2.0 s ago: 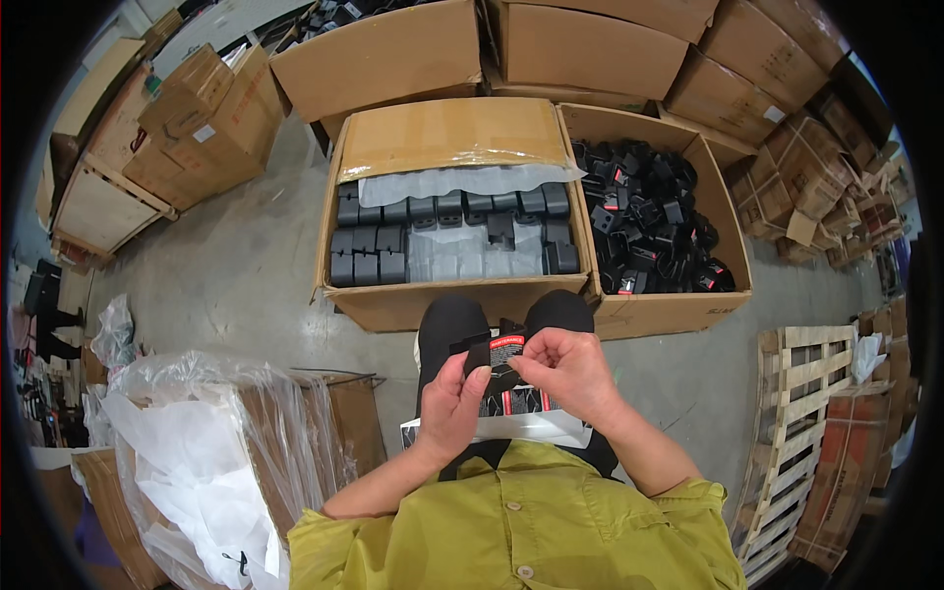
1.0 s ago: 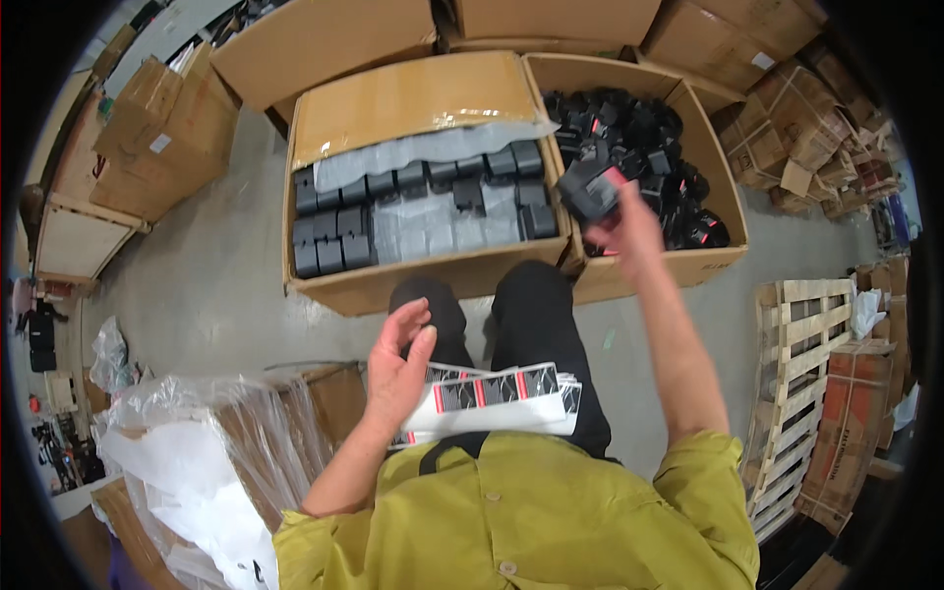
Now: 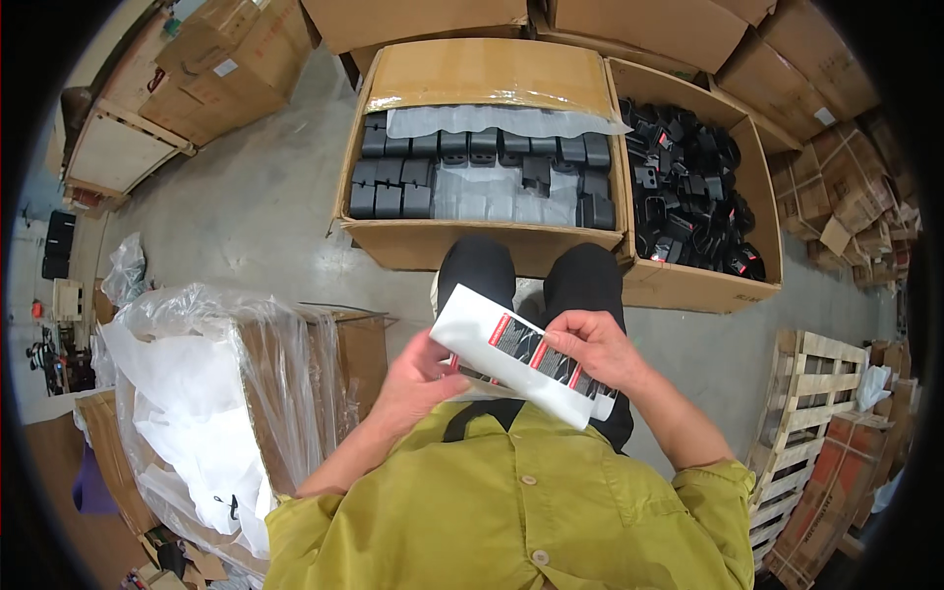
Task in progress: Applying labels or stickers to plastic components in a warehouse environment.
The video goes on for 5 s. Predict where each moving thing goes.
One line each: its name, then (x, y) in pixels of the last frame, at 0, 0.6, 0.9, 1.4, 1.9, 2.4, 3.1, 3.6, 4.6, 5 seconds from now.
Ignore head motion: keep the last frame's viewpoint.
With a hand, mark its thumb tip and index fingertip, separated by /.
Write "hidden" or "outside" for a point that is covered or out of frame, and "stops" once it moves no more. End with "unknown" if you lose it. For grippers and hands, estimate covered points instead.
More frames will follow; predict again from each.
black plastic cap: (416, 202) (416, 202) (416, 202) (416, 202) (416, 202) (416, 202) (414, 200) (475, 249) (501, 312) (504, 314)
white label backing strip: (513, 355) (510, 379) (503, 373) (517, 366) stops
red and black sticker: (515, 338) (527, 336) (533, 335) (543, 333) (509, 319) (509, 279) (541, 231) (531, 172) (514, 307) (518, 309)
red and black sticker: (553, 361) (544, 362) (539, 362) (531, 363) stops
left hand: (465, 378)/(448, 327) (519, 385)/(524, 375) (512, 379)/(513, 370) (476, 399)/(483, 397) (497, 339)/(501, 307) (500, 310)/(495, 267) (430, 212)/(414, 184) (453, 225)/(499, 225) (483, 304)/(504, 296) (485, 310)/(506, 301)
right hand: (548, 338)/(544, 343) (522, 375)/(522, 367) (515, 372)/(516, 362) (554, 321)/(557, 326) (518, 346)/(517, 336) (521, 284)/(526, 285) (542, 271)/(551, 244) (516, 262)/(537, 205) (533, 320)/(535, 320) (536, 318)/(537, 322)

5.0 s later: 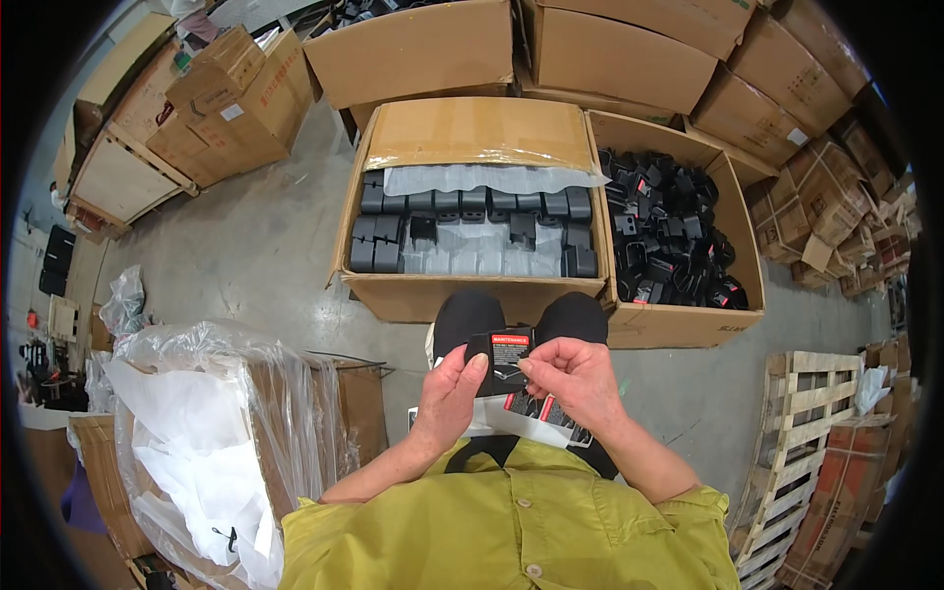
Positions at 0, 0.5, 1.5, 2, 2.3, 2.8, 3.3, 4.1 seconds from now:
black plastic cap: (497, 361) (499, 364) (534, 334) hidden hidden hidden hidden hidden
white label backing strip: (516, 420) (516, 420) (516, 420) (516, 420) (499, 412) (477, 391) (474, 405) (470, 425)
red and black sticker: (509, 355) (509, 356) (543, 328) hidden hidden hidden hidden hidden
left hand: (481, 357)/(499, 350) (485, 361)/(498, 353) (510, 349)/(509, 320) (435, 401)/(438, 388) (434, 402)/(439, 394) (500, 415)/(502, 405) (498, 418)/(504, 406) (487, 423)/(500, 413)
right hand: (526, 363)/(527, 367) (527, 364)/(527, 367) (541, 340)/(546, 303) (530, 397)/(533, 368) (520, 418)/(519, 404) (524, 382)/(526, 369) (520, 415)/(517, 409) (515, 425)/(515, 420)

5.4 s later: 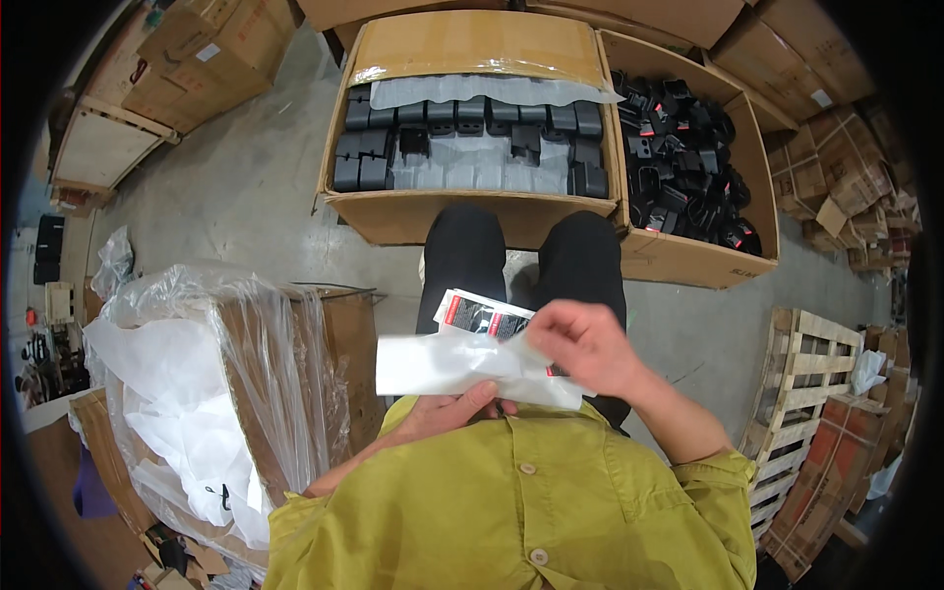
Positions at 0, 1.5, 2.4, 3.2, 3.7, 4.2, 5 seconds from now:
black plastic cap: (373, 174) (368, 163) (486, 204) (498, 260) (509, 275) (508, 278) (516, 281)
white label backing strip: (476, 369) (507, 346) stops
red and black sticker: (528, 348) (551, 211) (508, 142) (538, 267) (525, 274) stops
left hand: (492, 383)/(505, 377) (393, 182)/(369, 167) (474, 229)/(520, 243) (474, 255)/(496, 251) (489, 266)/(508, 260) (491, 273)/(508, 265) (502, 285)/(510, 273)
right hand: (532, 342)/(531, 344) (563, 239)/(566, 236) (516, 247)/(511, 180) (555, 282)/(559, 275) (541, 286)/(544, 294) stops

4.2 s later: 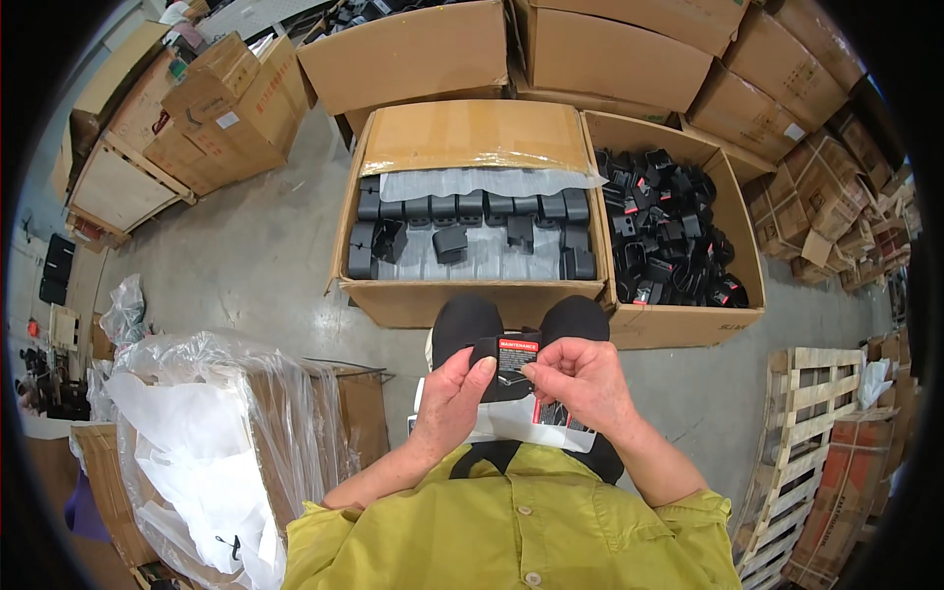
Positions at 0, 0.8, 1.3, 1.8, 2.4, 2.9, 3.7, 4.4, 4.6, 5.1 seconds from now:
white label backing strip: (506, 422) (506, 422) (506, 422) (511, 417) (499, 418) (500, 369) (456, 365) (465, 402) (459, 403) (495, 385)
red and black sticker: (550, 413) (550, 413) (550, 413) (550, 413) (552, 412) (554, 411) (541, 412) (528, 413) (534, 405) (546, 387)
left hand: (489, 361)/(503, 353) (498, 370)/(505, 360) (498, 357)/(507, 348) (432, 373)/(437, 363) (448, 418)/(453, 411) (496, 436)/(498, 420) (504, 408)/(510, 400) (502, 425)/(511, 416) (503, 430)/(513, 426) (486, 454)/(496, 455)
right hand: (529, 369)/(534, 375) (530, 368)/(537, 376) (518, 363)/(518, 331) (607, 301)/(605, 293) (529, 425)/(518, 386) (533, 391)/(532, 386) (525, 412)/(523, 402) (530, 418)/(535, 413) (526, 423)/(526, 416) (558, 382)/(564, 384)

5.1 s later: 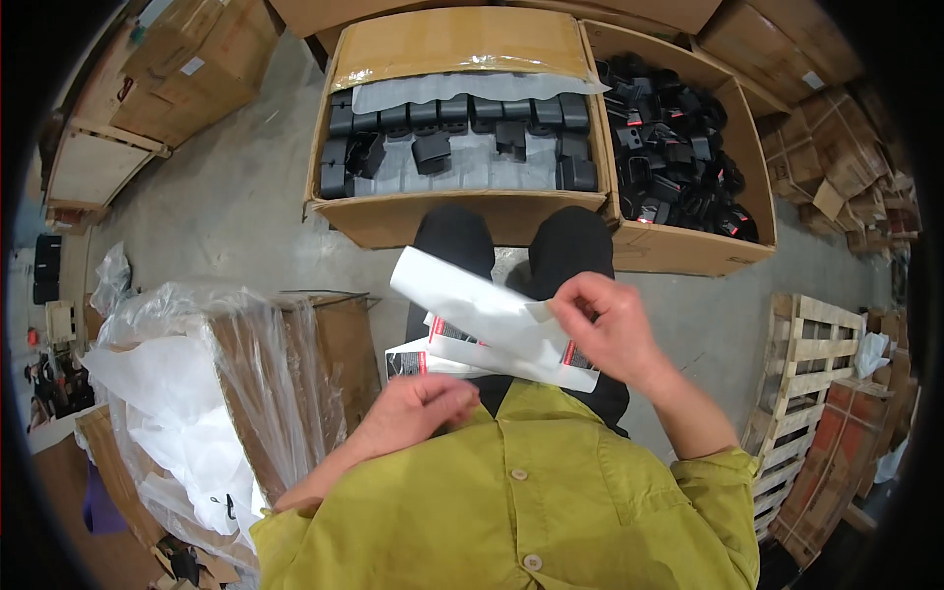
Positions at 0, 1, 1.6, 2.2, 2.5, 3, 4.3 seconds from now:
black plastic cap: (431, 152) (431, 152) (424, 151) (446, 184) (474, 142) stops
white label backing strip: (481, 308) (464, 293) (464, 293) (464, 293) (464, 293) (464, 293) (155, 388)
red and black sticker: (540, 311) hidden (538, 156) (498, 132) (546, 162) (533, 209) (581, 190)
left hand: (471, 392)/(483, 392) (463, 262)/(478, 195) (429, 152)/(418, 140) (475, 235)/(489, 228) (395, 210)/(393, 200) (413, 221)/(411, 218) (186, 401)/(183, 408)
right hand: (553, 306)/(561, 308) (508, 243)/(492, 225) (548, 208)/(555, 173) (500, 236)/(503, 167) (529, 237)/(550, 185) (518, 305)/(539, 220) (564, 270)/(586, 210)

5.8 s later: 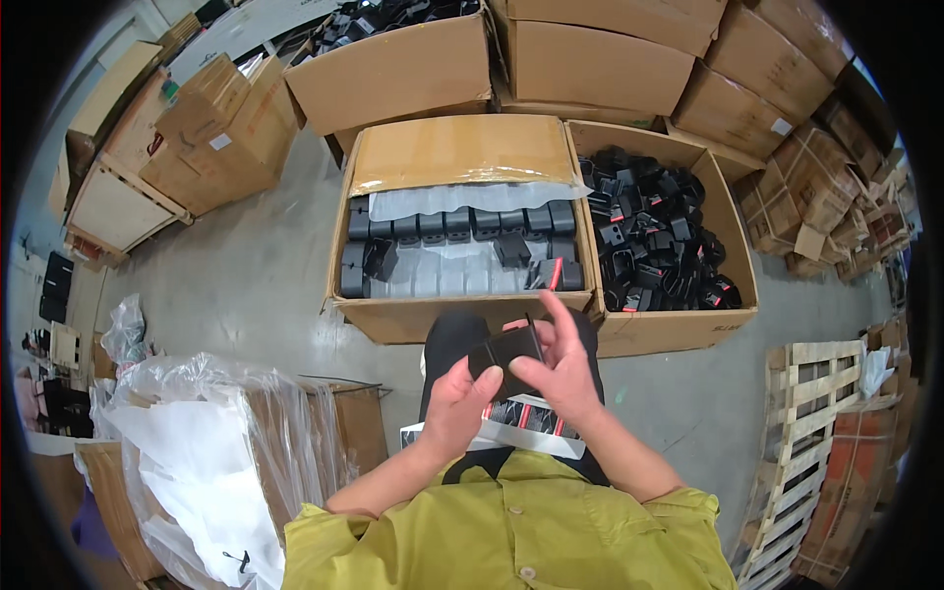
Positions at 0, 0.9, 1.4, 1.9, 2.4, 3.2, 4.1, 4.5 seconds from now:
black plastic cap: (504, 361) (497, 380) (498, 381) (498, 386) (497, 384) (369, 372) (231, 413) (271, 397)
red and black sticker: (546, 274) (516, 374) (510, 374) (510, 376) (509, 375) (370, 363) (231, 401) (274, 387)
left hand: (493, 371)/(504, 348) (485, 372)/(500, 363) (484, 375)/(500, 364) (485, 379)/(501, 370) (489, 383)/(497, 373) (346, 389)/(345, 383) (228, 414)/(218, 397) (269, 386)/(266, 379)
right hand: (519, 361)/(547, 291) (530, 374)/(535, 378) (524, 374)/(529, 377) (523, 375)/(530, 379) (523, 373)/(529, 377) (577, 305)/(558, 325) (534, 376)/(534, 377) (519, 395)/(516, 373)

